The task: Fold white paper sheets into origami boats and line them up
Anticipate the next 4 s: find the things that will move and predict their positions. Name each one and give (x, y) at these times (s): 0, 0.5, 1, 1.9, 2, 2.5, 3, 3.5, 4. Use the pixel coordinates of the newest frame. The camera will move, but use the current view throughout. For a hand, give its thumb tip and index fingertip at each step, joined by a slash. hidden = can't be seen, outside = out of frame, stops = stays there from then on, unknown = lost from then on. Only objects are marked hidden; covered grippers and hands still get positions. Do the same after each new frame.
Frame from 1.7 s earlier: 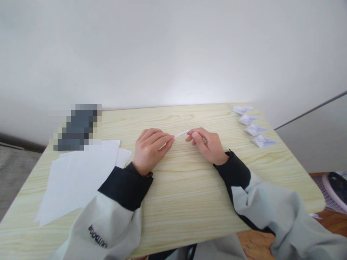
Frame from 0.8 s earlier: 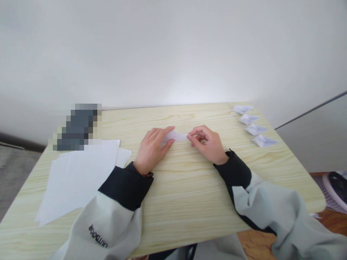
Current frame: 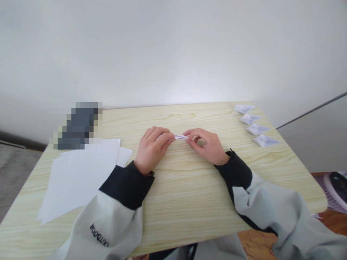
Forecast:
left hand: (174, 139)/(174, 139) (175, 140)/(176, 139) (176, 143)/(176, 141) (178, 145)/(179, 143) (178, 145)/(180, 144) (177, 144)/(180, 143) (176, 142)/(177, 142) (170, 137)/(175, 135) (172, 139)/(174, 138)
right hand: (189, 141)/(188, 142) (189, 140)/(186, 139) (189, 140)/(186, 138) (186, 143)/(181, 139) (186, 142)/(182, 140) (187, 140)/(187, 139) (187, 141)/(189, 139) (191, 136)/(189, 137) (190, 137)/(187, 139)

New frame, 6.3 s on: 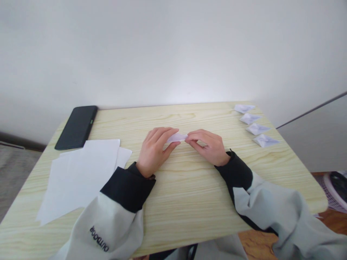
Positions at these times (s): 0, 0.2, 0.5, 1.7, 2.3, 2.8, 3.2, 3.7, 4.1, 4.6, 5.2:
folded white origami paper: (178, 138) (178, 138) (179, 139) (173, 152) (173, 156) stops
left hand: (179, 143)/(178, 132) (178, 143)/(177, 134) (177, 142)/(177, 136) (182, 144)/(180, 145) (182, 144)/(182, 148) stops
right hand: (189, 142)/(186, 142) (190, 140)/(188, 130) (190, 140)/(187, 140) (189, 146)/(185, 147) (191, 147)/(184, 148) (191, 148)/(183, 149) (190, 149)/(187, 144) (186, 148)/(189, 152) (187, 148)/(189, 153) (188, 149)/(189, 153) (190, 147)/(187, 149)

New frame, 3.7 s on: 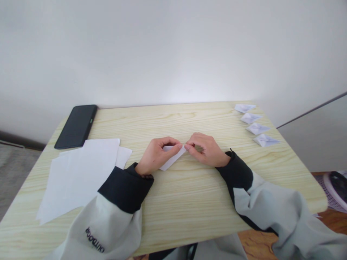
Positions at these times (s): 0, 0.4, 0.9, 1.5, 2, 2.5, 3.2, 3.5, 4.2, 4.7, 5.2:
folded white origami paper: (172, 155) (172, 155) (173, 155) (173, 154) (174, 153) (174, 154) (174, 154) (176, 151) (176, 151) (180, 138) (183, 134)
left hand: (183, 146)/(182, 148) (183, 146)/(182, 149) (183, 147)/(183, 150) (183, 145)/(181, 148) (182, 145)/(181, 148) (183, 145)/(181, 148) (183, 146)/(182, 149) (183, 144)/(182, 145) (184, 145)/(182, 146) (181, 143)/(177, 133) (177, 138)/(168, 134)
right hand: (186, 147)/(188, 151) (187, 148)/(189, 153) (188, 148)/(189, 153) (190, 147)/(187, 149) (192, 146)/(189, 151) (192, 146)/(191, 152) (189, 147)/(190, 152) (195, 143)/(193, 148) (190, 145)/(191, 150) (190, 140)/(187, 137) (190, 139)/(190, 133)

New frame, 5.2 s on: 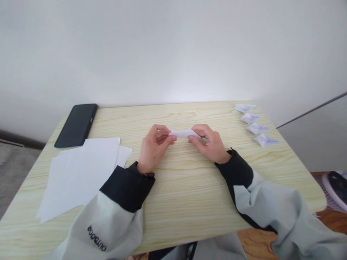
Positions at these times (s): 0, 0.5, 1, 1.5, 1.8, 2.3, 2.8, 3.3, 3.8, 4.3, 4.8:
folded white origami paper: (183, 134) (183, 135) (183, 138) (183, 138) (183, 139) (183, 139) (183, 139) (183, 140) (183, 138) (183, 139) (184, 141)
left hand: (177, 138)/(169, 134) (176, 137)/(179, 135) (177, 138)/(172, 136) (180, 140)/(176, 136) (179, 142)/(178, 140) (178, 141)/(178, 139) (178, 143)/(178, 140) (178, 142)/(178, 142) (179, 141)/(178, 139) (178, 143)/(179, 141) (179, 144)/(181, 142)
right hand: (190, 139)/(190, 133) (191, 141)/(191, 139) (191, 142)/(188, 142) (190, 141)/(188, 141) (190, 142)/(188, 143) (190, 142)/(187, 144) (189, 142)/(188, 143) (188, 143)/(188, 145) (187, 141)/(187, 139) (187, 141)/(187, 140) (186, 144)/(185, 143)

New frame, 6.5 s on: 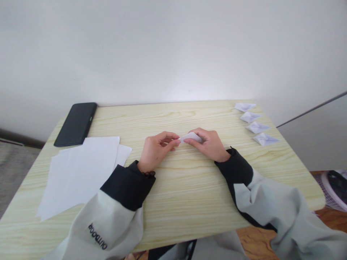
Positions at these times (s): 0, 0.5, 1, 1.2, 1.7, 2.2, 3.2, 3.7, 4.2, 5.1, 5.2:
folded white origami paper: (189, 137) (189, 138) (189, 137) (188, 136) (181, 129) (181, 132) (181, 135) (178, 130) (179, 132) (179, 137) (179, 136)
left hand: (181, 142)/(179, 138) (180, 142)/(181, 141) (179, 141)/(179, 144) (179, 141)/(179, 143) (174, 135)/(172, 137) (174, 136)/(174, 139) (177, 139)/(176, 144) (175, 134)/(175, 139) (178, 139)/(174, 131) (180, 145)/(178, 127) (183, 146)/(176, 123)
right hand: (186, 140)/(186, 137) (185, 142)/(185, 138) (185, 141)/(185, 137) (185, 141)/(185, 136) (192, 130)/(188, 129) (191, 131)/(188, 133) (190, 132)/(188, 135) (191, 131)/(187, 134) (190, 132)/(190, 136) stops

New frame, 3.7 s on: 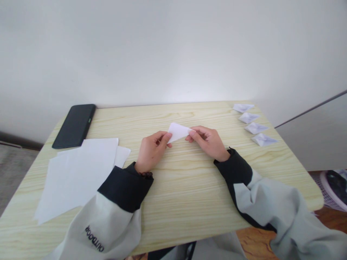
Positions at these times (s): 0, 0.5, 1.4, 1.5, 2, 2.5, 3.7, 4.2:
folded white origami paper: (177, 131) (178, 133) (178, 138) (178, 137) (181, 132) (180, 139) stops
left hand: (173, 135)/(174, 140) (177, 140)/(173, 132) (179, 146)/(177, 128) (182, 147)/(175, 124) (175, 139)/(175, 132) (181, 147)/(179, 130) stops
right hand: (190, 132)/(186, 135) (189, 133)/(189, 137) (189, 135)/(188, 139) (190, 133)/(190, 137) (193, 129)/(191, 132) (190, 135)/(192, 141) (187, 143)/(189, 145) (184, 144)/(190, 150)

